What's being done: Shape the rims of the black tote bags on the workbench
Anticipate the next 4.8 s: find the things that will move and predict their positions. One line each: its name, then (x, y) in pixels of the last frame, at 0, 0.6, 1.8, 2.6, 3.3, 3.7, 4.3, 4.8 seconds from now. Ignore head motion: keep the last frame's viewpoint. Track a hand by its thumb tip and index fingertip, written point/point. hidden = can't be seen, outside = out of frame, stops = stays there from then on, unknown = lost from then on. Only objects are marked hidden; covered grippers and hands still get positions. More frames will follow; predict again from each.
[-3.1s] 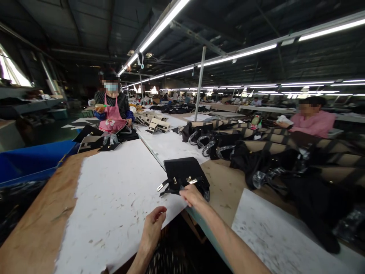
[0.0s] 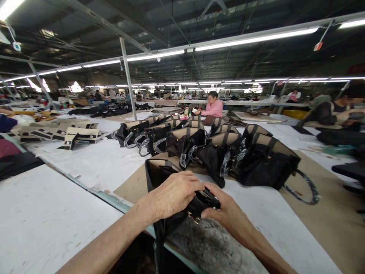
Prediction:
black tote bag with gold clasp: (180, 199) (194, 200) (185, 202) (204, 213) (208, 216) (207, 216) (204, 212) (189, 203)
left hand: (196, 190)/(205, 195) (184, 183)/(178, 187) unknown
right hand: (201, 210)/(201, 195) (224, 195)/(212, 182) (211, 195)/(210, 198) (240, 262)/(230, 239) (216, 188)/(212, 190) (198, 216)/(197, 223) (220, 183)/(230, 189) (225, 190)/(224, 194)

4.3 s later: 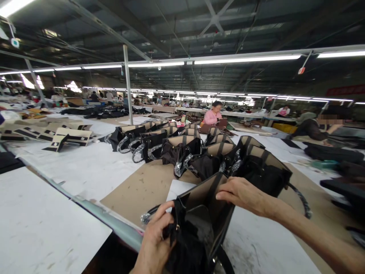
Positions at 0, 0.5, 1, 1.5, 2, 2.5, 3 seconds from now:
black tote bag with gold clasp: (198, 227) (183, 216) (179, 217) (202, 229) (209, 231) (210, 240) (210, 237)
left hand: (173, 228)/(175, 233) (160, 197)/(159, 193) (157, 199)/(162, 196) (169, 192)/(166, 184) (168, 195)/(173, 183) (194, 200)/(182, 187) (183, 200)/(184, 197)
right hand: (216, 195)/(225, 202) (220, 203)/(220, 206) (199, 194)/(191, 181) (211, 192)/(217, 198) (226, 203)/(231, 212) (226, 206)/(229, 215) (227, 205)/(232, 216)

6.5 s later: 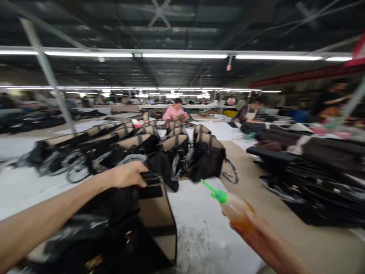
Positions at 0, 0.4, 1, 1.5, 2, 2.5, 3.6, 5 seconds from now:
black tote bag with gold clasp: hidden (120, 236) (119, 237) (120, 235) (120, 235) (126, 231) stops
glue bottle with green nozzle: (237, 210) (211, 184) (203, 175) (203, 194) (208, 195) (208, 182) (204, 182) (206, 186)
right hand: (243, 210)/(230, 197) (210, 189)/(215, 164) (205, 182)/(208, 160) (209, 181)/(201, 184) (212, 193)/(208, 181) (207, 185)/(211, 166) (204, 188)/(206, 171) (205, 193)/(208, 175)

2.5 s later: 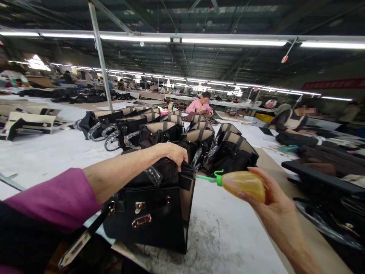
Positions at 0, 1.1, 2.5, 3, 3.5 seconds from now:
glue bottle with green nozzle: (242, 186) (236, 183) (236, 188) (230, 196) (223, 207)
right hand: (242, 188)/(248, 170) (235, 190)/(242, 173) (235, 196)/(240, 178) (230, 203)/(234, 186) (221, 214)/(223, 198)

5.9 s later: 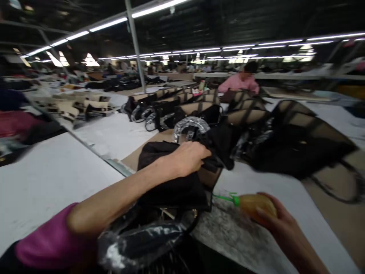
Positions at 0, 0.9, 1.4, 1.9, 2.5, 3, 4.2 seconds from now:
black tote bag with gold clasp: (174, 190) (180, 198) (177, 208) (176, 212) (175, 213) (173, 217) (170, 224)
glue bottle with green nozzle: (255, 206) (251, 200) (251, 205) (250, 211) (251, 213) (254, 219) (260, 251)
left hand: (200, 162)/(203, 164) (197, 174)/(205, 178) (197, 183)/(203, 186) (194, 189)/(203, 193) (193, 193)/(202, 196) (194, 197)/(201, 199) (191, 203)/(198, 205)
right hand: (262, 209)/(262, 196) (251, 203)/(254, 189) (252, 210)/(253, 194) (253, 215)/(251, 198) (254, 214)/(250, 199) (257, 222)/(251, 203) (266, 256)/(253, 221)

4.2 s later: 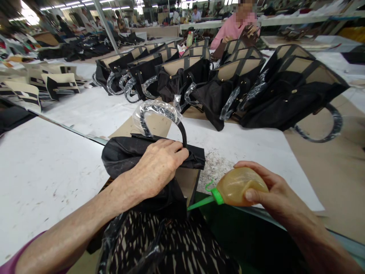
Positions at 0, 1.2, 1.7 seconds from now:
right hand: (244, 191)/(236, 167) (249, 196)/(240, 172) (244, 188)/(245, 167)

